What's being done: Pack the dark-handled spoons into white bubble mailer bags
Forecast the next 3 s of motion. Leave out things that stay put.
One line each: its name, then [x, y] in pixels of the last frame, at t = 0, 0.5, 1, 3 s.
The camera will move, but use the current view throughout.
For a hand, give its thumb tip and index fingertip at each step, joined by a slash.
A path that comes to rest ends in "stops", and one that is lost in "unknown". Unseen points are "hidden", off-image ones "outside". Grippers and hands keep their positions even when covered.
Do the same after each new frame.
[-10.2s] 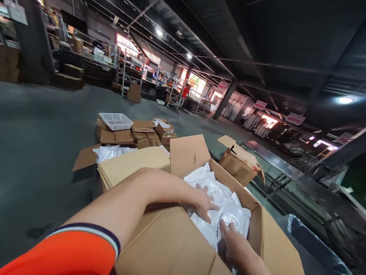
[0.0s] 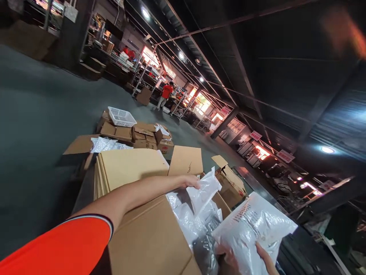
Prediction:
small white plastic package: [204, 191] [203, 200] [203, 209] hidden

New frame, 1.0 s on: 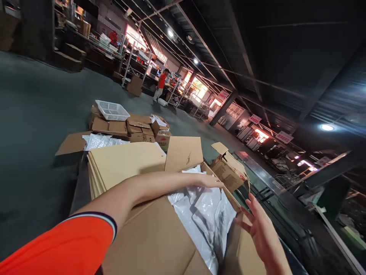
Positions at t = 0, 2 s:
left hand: [222, 193]/[219, 186] outside

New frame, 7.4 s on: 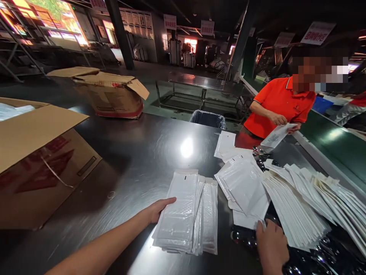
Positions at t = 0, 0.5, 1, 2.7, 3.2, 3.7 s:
thick stack of white bubble mailers: [183, 212] [183, 216] [157, 216] [163, 204] hidden hidden
thin bunch of white bubble mailers: [243, 183] [243, 183] [243, 183] [243, 186] [184, 199] [175, 201]
left hand: [177, 199]/[179, 205] [184, 201]/[182, 205] [150, 223]/[161, 192] [162, 195]/[166, 194] unknown

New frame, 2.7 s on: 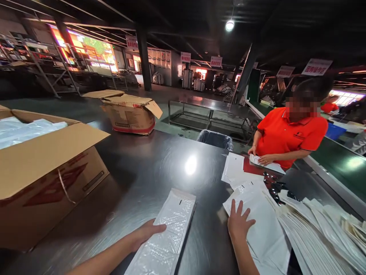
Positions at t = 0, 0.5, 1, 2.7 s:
thick stack of white bubble mailers: [165, 237] hidden hidden [150, 244]
thin bunch of white bubble mailers: [257, 223] [190, 234] [180, 235] [181, 235]
right hand: [231, 213]/[230, 201] [191, 263]/[203, 238] [207, 241]/[205, 218] [193, 234]/[192, 237]

